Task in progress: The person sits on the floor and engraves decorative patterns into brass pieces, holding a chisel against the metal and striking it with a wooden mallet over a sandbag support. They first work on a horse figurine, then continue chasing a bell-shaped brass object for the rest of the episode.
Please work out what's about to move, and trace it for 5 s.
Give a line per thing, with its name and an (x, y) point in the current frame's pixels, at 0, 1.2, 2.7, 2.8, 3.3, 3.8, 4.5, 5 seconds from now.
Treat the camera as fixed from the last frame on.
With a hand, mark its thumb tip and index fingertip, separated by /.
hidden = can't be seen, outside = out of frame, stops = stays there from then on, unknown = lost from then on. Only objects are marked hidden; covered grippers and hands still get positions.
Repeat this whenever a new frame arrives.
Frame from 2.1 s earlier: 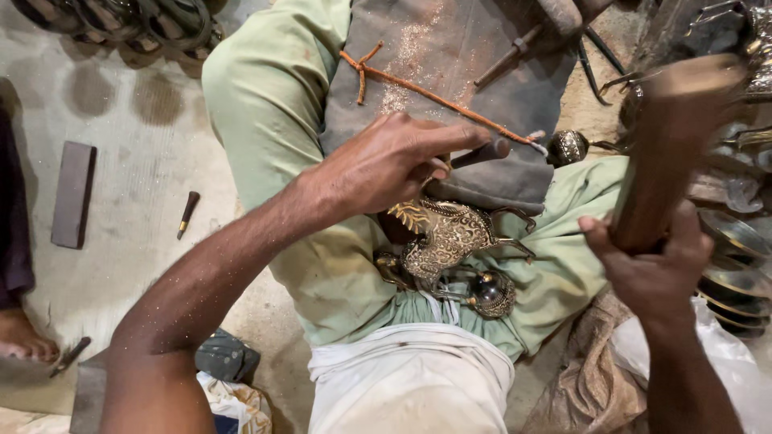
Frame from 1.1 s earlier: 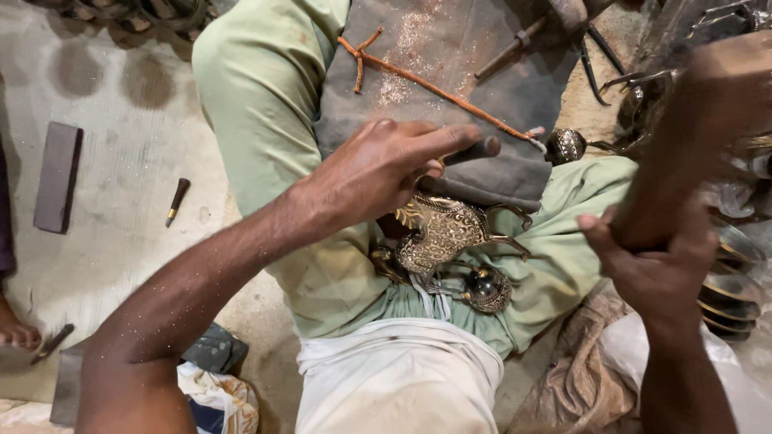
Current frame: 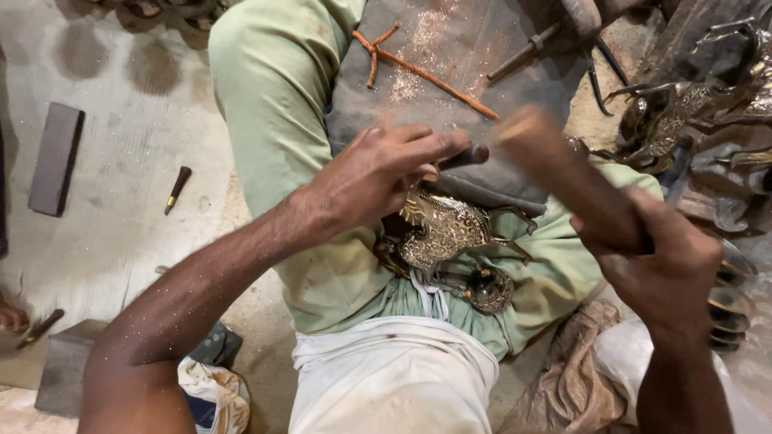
engraved brass horse figurine: (446, 231) (446, 231) (358, 162) (352, 166) (399, 103) outside outside outside
dark steel chisel: (466, 158) (392, 147) (173, 91) (162, 88) (217, 50) outside outside outside
wooden mallet stick: (573, 181) (573, 126) (500, 186) stops
left hand: (404, 176)/(469, 135) (347, 165)/(388, 130) (200, 101)/(171, 83) (187, 98)/(158, 80) (197, 7)/(215, 1) outside outside outside
right hand: (587, 231)/(627, 200) (519, 195)/(553, 154) (383, 182)/(392, 168) (368, 189)/(384, 181) (421, 157)/(458, 170) (390, 21)/(421, 47) outside outside

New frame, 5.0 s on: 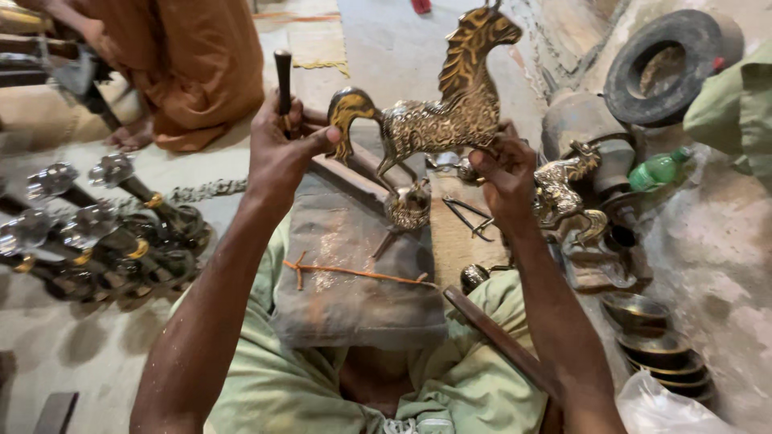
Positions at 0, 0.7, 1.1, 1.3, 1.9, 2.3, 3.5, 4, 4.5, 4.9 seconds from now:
engraved brass horse figurine: (440, 124) (612, 112) (640, 131) (638, 146) (678, 168) (667, 191) (575, 152) (620, 157) stops
dark steel chisel: (283, 90) (447, 57) (466, 70) (479, 76) (546, 77) (604, 73) (302, 175) (320, 272) hidden hidden
left hand: (342, 128)/(301, 114) (494, 105)/(454, 86) (510, 119)/(473, 99) (516, 120)/(490, 99) (566, 116)/(550, 101) (610, 96)/(619, 78) (325, 207)/(305, 196) (362, 293)/(321, 298) (440, 263)/(406, 275) (409, 274)/(378, 286)
right hand: (467, 148)/(474, 128) (614, 146)/(650, 105) (642, 174)/(673, 125) (640, 193)/(674, 140) (669, 209)/(707, 171) (647, 235)/(675, 217) (586, 168)/(593, 149) (671, 231)/(672, 194) outside/(757, 278) outside

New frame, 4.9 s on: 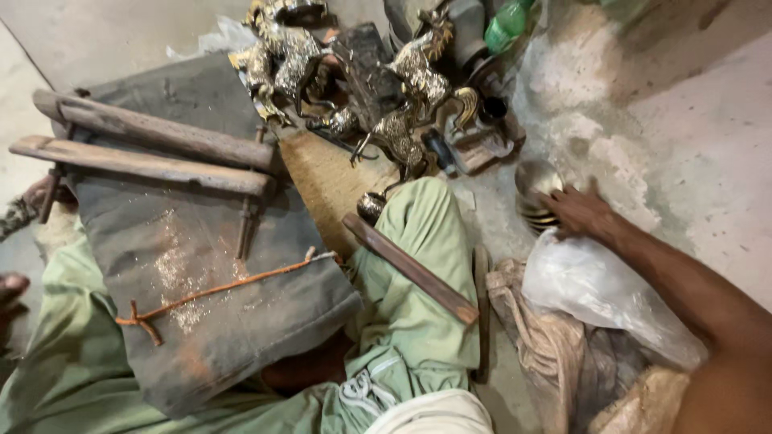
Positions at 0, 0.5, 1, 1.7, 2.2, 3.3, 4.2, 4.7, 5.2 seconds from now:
dark steel chisel: hidden hidden outside (3, 320) (14, 334) hidden outside outside (236, 204)
bell-shaped brass piece: (537, 210) (537, 210) (524, 208) (565, 184) (546, 188) (451, 131) outside outside (298, 244)
bell-shaped brass piece: (538, 181) (538, 181) (534, 177) (534, 163) (533, 173) (433, 154) outside stops
bell-shaped brass piece: (540, 224) (540, 224) (528, 217) (572, 194) (557, 202) (470, 111) outside outside (288, 231)
wooden clamp with bolts: (151, 147) (151, 147) (151, 147) (151, 147) (151, 147) (151, 147) (151, 147) (151, 147) (218, 106)
grey sandbag support: (205, 235) (205, 235) (205, 235) (205, 235) (205, 235) (205, 235) (205, 235) (205, 235) (297, 220)
left hand: (99, 268)/(81, 292) (91, 269)/(87, 284) (63, 282)/(55, 296) (76, 300)/(42, 312) (79, 319)/(58, 332) (120, 302)/(50, 298) outside outside (305, 254)/(239, 240)
right hand: (548, 244)/(525, 187) (566, 233)/(531, 194) (540, 226)/(508, 199) (527, 202)/(501, 184) (530, 172)/(516, 167) (445, 169)/(436, 134) outside (323, 262)/(311, 223) (261, 129)/(222, 78)

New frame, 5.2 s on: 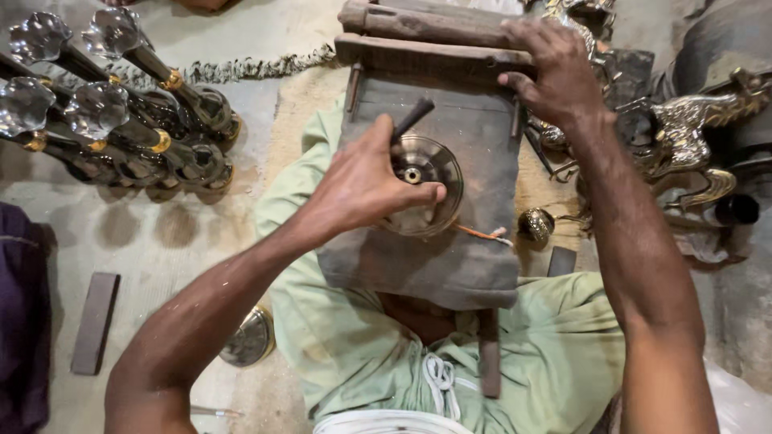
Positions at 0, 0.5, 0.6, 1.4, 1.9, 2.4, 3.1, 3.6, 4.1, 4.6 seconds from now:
dark steel chisel: (410, 121) (468, 175) (480, 187) (538, 222) (517, 210) (497, 212) (501, 219) (506, 221) (495, 217) (494, 215)
bell-shaped brass piece: (422, 190) (448, 216) (448, 213) (434, 214) (429, 208) (429, 208) (448, 215) (443, 217) (432, 211) (430, 210)
bell-shaped brass piece: (419, 176) (405, 178) (402, 178) (388, 182) (239, 177) (222, 281) stops
wooden clamp with bolts: (437, 39) (422, 51) stops
grey sandbag support: (425, 175) (410, 182) stops
left hand: (434, 197)/(389, 152) (434, 212)/(429, 197) (439, 214)/(448, 176) (452, 222)/(403, 176) (276, 185)/(229, 146) (286, 215)/(266, 175) (447, 244)/(447, 191) (404, 221)/(469, 201) (390, 213)/(456, 196) (389, 213)/(454, 196)
right hand: (471, 71)/(474, 8) (484, 203)/(484, 170) (508, 199)/(498, 176) (527, 222)/(522, 212) (508, 213)/(506, 202) (485, 211)/(487, 201) (492, 216)/(497, 205) (493, 218)/(497, 208) (483, 214)/(487, 204) (482, 213)/(486, 204)

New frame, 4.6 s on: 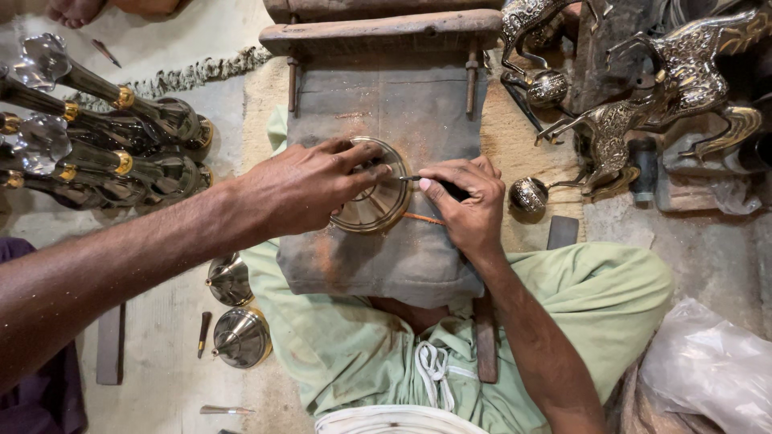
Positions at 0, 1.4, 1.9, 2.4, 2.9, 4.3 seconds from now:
dark steel chisel: (434, 182) (397, 172) (393, 170) (391, 168) (387, 166) (395, 170)
bell-shaped brass piece: (367, 186) (333, 175) (329, 174) (315, 174) (323, 172) (332, 175)
left hand: (324, 194)/(389, 168) (342, 182)/(313, 164) (330, 181)/(308, 153) (325, 192)/(334, 145) (314, 193)/(339, 148) (325, 189)/(321, 141)
right hand: (422, 182)/(424, 171) (387, 172)/(386, 160) (383, 169)/(382, 158) (381, 169)/(380, 157) (378, 167)/(381, 155) (381, 169)/(388, 159)

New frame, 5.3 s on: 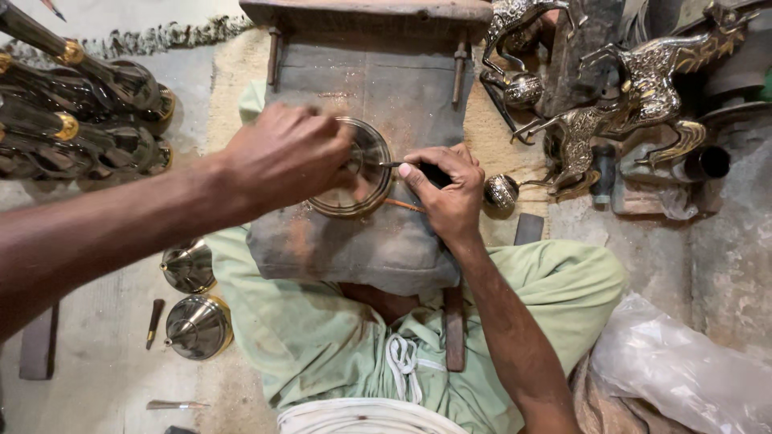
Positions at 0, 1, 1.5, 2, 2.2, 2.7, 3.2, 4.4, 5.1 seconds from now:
dark steel chisel: (414, 168) (415, 170) (415, 169) (414, 169) (414, 169) (410, 168) (407, 164) (408, 158) (400, 156)
left hand: (354, 183)/(317, 160) (332, 188)/(363, 145) (327, 179)/(368, 146) (318, 168)/(372, 150) (317, 169)/(374, 150) (354, 177)/(307, 172) (342, 184)/(315, 161) (352, 191)/(361, 134) (336, 190)/(352, 139)

